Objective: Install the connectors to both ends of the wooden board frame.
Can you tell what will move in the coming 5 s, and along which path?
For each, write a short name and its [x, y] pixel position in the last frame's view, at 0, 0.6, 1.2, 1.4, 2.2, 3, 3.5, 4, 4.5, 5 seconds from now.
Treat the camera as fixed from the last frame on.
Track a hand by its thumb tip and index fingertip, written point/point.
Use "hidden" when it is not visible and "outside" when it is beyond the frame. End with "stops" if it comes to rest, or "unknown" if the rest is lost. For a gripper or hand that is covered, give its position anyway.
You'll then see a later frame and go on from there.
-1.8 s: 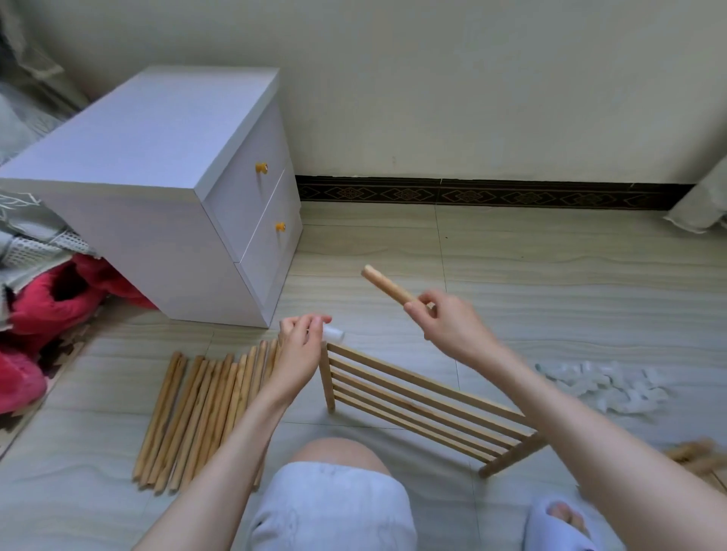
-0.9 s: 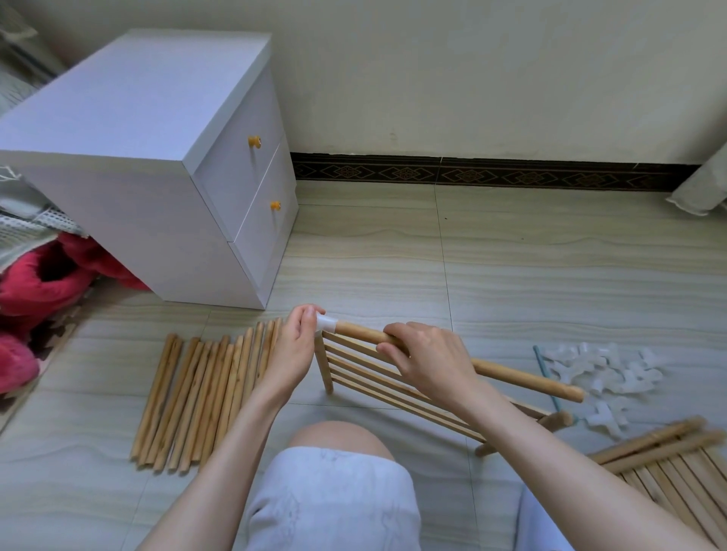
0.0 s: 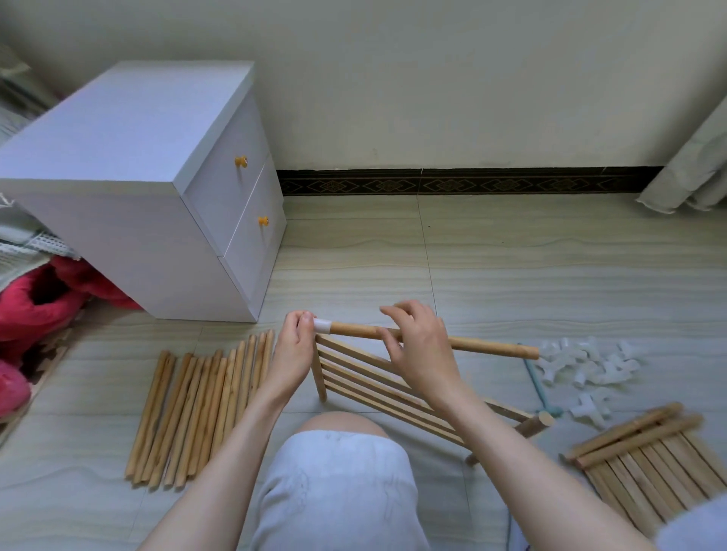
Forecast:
slatted wooden shelf frame: [411, 394] [415, 380] [410, 385] [411, 383] [411, 380] [427, 364] [444, 345] [457, 343] [461, 337] [463, 337]
round wooden rod: [432, 340] [434, 344] [434, 342] [431, 347] [425, 320] [425, 304] [434, 328] [447, 314] [454, 312] [455, 312]
white plastic corner connector: [319, 325] [320, 319] [320, 322] [318, 325] [324, 310] [326, 301] [349, 347] [377, 327] [406, 305] [400, 303]
white plastic corner connector: [590, 408] [590, 408] [590, 408] [590, 408] [590, 408] [590, 408] [590, 408] [590, 408] [576, 400] [567, 392]
left hand: [305, 310]/[317, 319] [309, 302]/[320, 316] [309, 305]/[320, 319] [303, 309]/[320, 320] [310, 294]/[320, 307] [459, 309]/[444, 287] [510, 325]/[511, 312] [531, 325]/[523, 321] [543, 321]/[519, 320] [543, 320]/[521, 320]
right hand: [379, 325]/[380, 314] [444, 367]/[423, 343] [396, 343]/[405, 331] [393, 345]/[399, 342] [474, 321]/[486, 268] [520, 350]/[528, 357] [534, 337]/[529, 324] [549, 366]/[547, 357] [568, 401]/[581, 393] [568, 394]/[569, 388]

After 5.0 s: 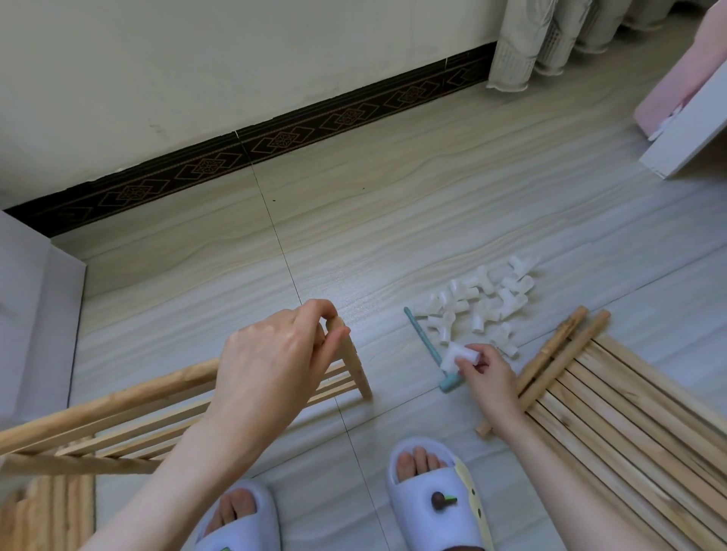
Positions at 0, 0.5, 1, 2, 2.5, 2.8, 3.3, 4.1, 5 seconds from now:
slatted wooden shelf frame: [210, 415] [186, 422] [170, 418] [168, 433] [170, 436] [172, 436] [171, 435] [168, 435] [165, 437]
round wooden rod: [182, 381] [161, 381] [153, 378] [161, 394] [160, 396] [159, 396] [157, 394] stops
white plastic corner connector: [459, 357] [406, 326] [380, 312] [375, 306] [355, 309] [356, 326] [368, 309] [360, 303] [375, 296]
left hand: [342, 323]/[324, 327] [335, 332]/[313, 323] [310, 336]/[302, 327] [324, 341]/[329, 320] stops
right hand: [460, 360]/[459, 351] [422, 308]/[405, 310] [402, 270]/[374, 273] [385, 289]/[366, 299] [342, 336]/[364, 284] [327, 354]/[350, 300] [366, 332]/[368, 288] [355, 292]/[364, 276] [364, 298]/[364, 275]

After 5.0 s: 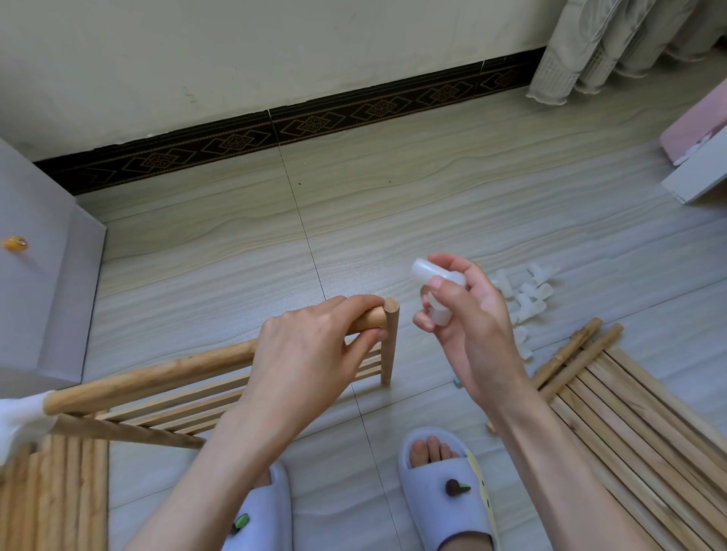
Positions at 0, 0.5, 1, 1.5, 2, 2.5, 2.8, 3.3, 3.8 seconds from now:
slatted wooden shelf frame: [232, 398] [229, 398] [225, 398] [256, 393] [272, 376] [348, 355] [332, 380] [324, 387] [338, 382]
round wooden rod: [222, 358] [220, 357] [217, 354] [180, 351] [135, 312] [190, 387] [177, 425] [186, 439] [194, 453]
white plastic corner connector: [18, 419] [20, 419] [22, 416] [11, 440] outside [219, 451] [196, 484] [179, 489] [198, 486]
white plastic corner connector: [437, 284] [412, 303] [385, 309] [347, 285] [314, 231] [169, 316] [158, 350] [171, 373] [193, 390]
left hand: [385, 325]/[387, 305] [382, 318]/[372, 310] [387, 316]/[372, 299] [335, 292]/[332, 283] [303, 233]/[315, 223] [153, 287]/[204, 304] [160, 324]/[190, 344] [168, 354]/[194, 365] [194, 316]/[254, 346]
right hand: [430, 284]/[426, 262] [421, 316]/[401, 282] [424, 285]/[377, 269] [370, 335]/[352, 325] [353, 283]/[337, 278] [198, 312]/[235, 308] [194, 348]/[225, 334] [213, 367]/[236, 346] [283, 362]/[313, 353]

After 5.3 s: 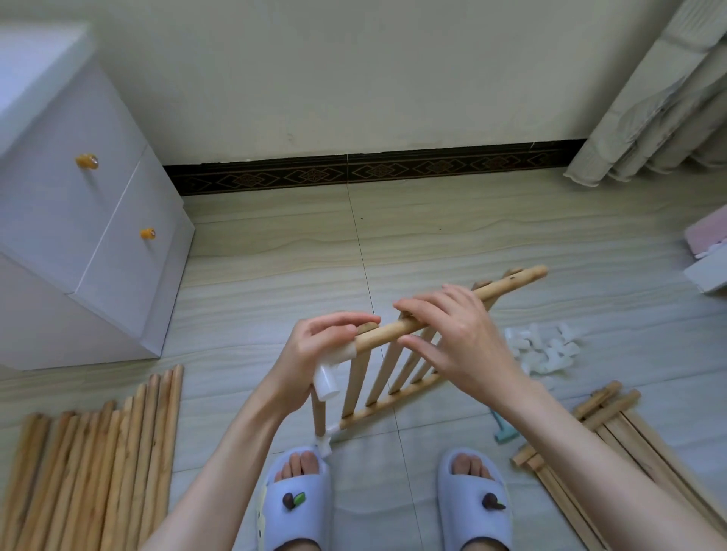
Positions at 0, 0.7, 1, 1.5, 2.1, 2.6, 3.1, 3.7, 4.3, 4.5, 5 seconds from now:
slatted wooden shelf frame: [415, 358] [422, 365] [409, 360] [362, 338] [399, 318] [412, 312] [413, 315] [427, 327] [421, 330] [411, 337] [409, 336]
round wooden rod: [319, 411] [322, 426] [304, 417] [323, 382] [398, 358] [419, 356] [419, 353] [411, 370] [397, 376] [393, 377] [389, 379]
white plastic corner connector: [325, 442] [340, 451] [344, 451] [396, 416] [451, 371] [484, 344] [481, 341] hidden hidden hidden hidden
white plastic corner connector: [331, 364] hidden hidden hidden [334, 380] [357, 374] [360, 371] [348, 390] [327, 404] stops
white plastic corner connector: hidden hidden hidden hidden hidden [506, 366] [503, 371] [465, 346] [374, 313] [355, 302] [345, 294]
left hand: [359, 333]/[383, 325] [404, 341]/[393, 315] [366, 341]/[365, 320] [301, 308]/[286, 260] [312, 322]/[309, 314] [325, 316]/[321, 310] [325, 322]/[326, 313] [334, 329]/[336, 305] [332, 334]/[335, 320] [336, 337]/[339, 322] [337, 337]/[343, 324]
right hand: [399, 332]/[399, 306] [445, 326]/[441, 293] [478, 324]/[499, 294] [366, 289]/[366, 294] [395, 291]/[383, 283] [515, 373]/[520, 364] [513, 369]/[519, 365] [458, 325]/[445, 320] [364, 306]/[361, 305] [346, 301]/[345, 287] [341, 293]/[345, 278]

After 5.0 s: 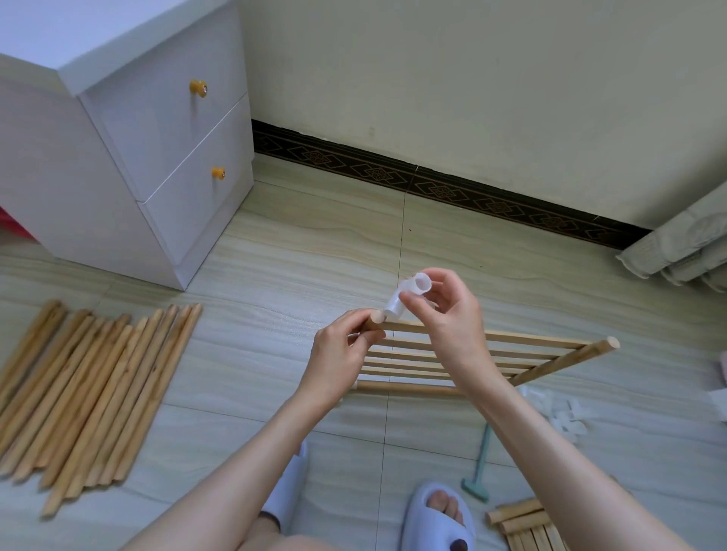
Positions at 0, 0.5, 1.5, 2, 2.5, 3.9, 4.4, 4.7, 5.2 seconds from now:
slatted wooden shelf frame: [449, 354] [450, 354] [455, 352] [461, 350] [461, 351] [463, 352] [468, 353] [466, 352] [473, 358]
round wooden rod: [416, 389] [411, 387] [421, 386] [425, 387] [424, 387] [427, 389] [432, 388] [427, 386] [435, 394]
white plastic corner connector: [347, 389] [344, 389] [348, 389] [354, 389] [354, 388] [353, 390] [362, 392] [362, 391] [367, 400]
white plastic corner connector: [407, 292] [385, 307] [416, 304] [406, 304] [396, 301] [395, 311] [394, 308] [392, 311] [396, 319]
left hand: [377, 331]/[389, 320] [382, 324]/[391, 313] [383, 325]/[390, 309] [387, 327]/[398, 311] [388, 326]/[396, 306] [396, 302]/[391, 320] [397, 286]/[413, 311] [393, 289]/[405, 311] [399, 304]/[415, 322]
right hand: [401, 290]/[412, 277] [388, 306]/[382, 289] [422, 294]/[411, 285] [391, 285]/[409, 277] [390, 268]/[403, 280] [405, 285]/[392, 289] [401, 293]/[390, 303] [399, 296]/[388, 309] [404, 300]/[399, 308]

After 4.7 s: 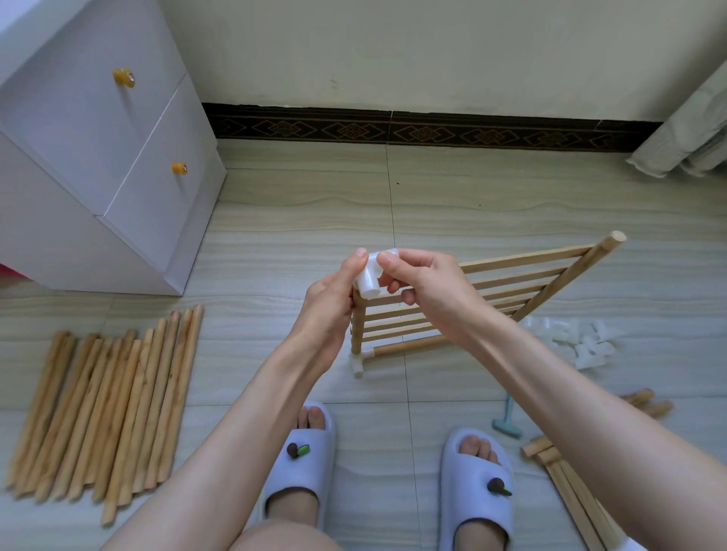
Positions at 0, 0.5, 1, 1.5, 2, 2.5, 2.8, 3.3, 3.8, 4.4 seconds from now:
slatted wooden shelf frame: [460, 298] [467, 303] [465, 295] [471, 306] [480, 308] [476, 312] [471, 313] [343, 284] [330, 286] [334, 289]
round wooden rod: [426, 342] [433, 348] [430, 341] [435, 344] [443, 349] [437, 350] [430, 354] [315, 326] [296, 323] [312, 333]
white plastic corner connector: hidden hidden hidden hidden hidden hidden hidden [394, 319] [366, 317] [382, 333]
white plastic corner connector: [359, 360] [363, 368] [361, 360] [361, 357] [366, 356] [364, 357] [357, 356] [242, 336] [231, 333] [232, 344]
white plastic corner connector: [373, 272] [377, 279] [373, 271] [375, 277] [373, 270] [372, 272] [362, 264] [212, 252] [216, 247] [218, 248]
round wooden rod: hidden hidden hidden [180, 388] [180, 388] [180, 388] [180, 388] [180, 388] [182, 388] [168, 361]
left hand: [369, 249]/[389, 269] [376, 262]/[399, 278] [372, 247]/[387, 271] [370, 258]/[384, 287] [366, 249]/[368, 256] [378, 280]/[371, 242] [366, 269]/[361, 232] [168, 347]/[175, 330] [181, 408]/[177, 395] [164, 390]/[158, 373]
right hand: [376, 254]/[368, 270] [381, 257]/[379, 267] [385, 247]/[393, 262] [390, 251]/[382, 277] [389, 253]/[407, 295] [405, 277]/[391, 271] [401, 271]/[383, 263] [266, 249]/[252, 249] [264, 254]/[266, 257] [281, 259]/[256, 240]

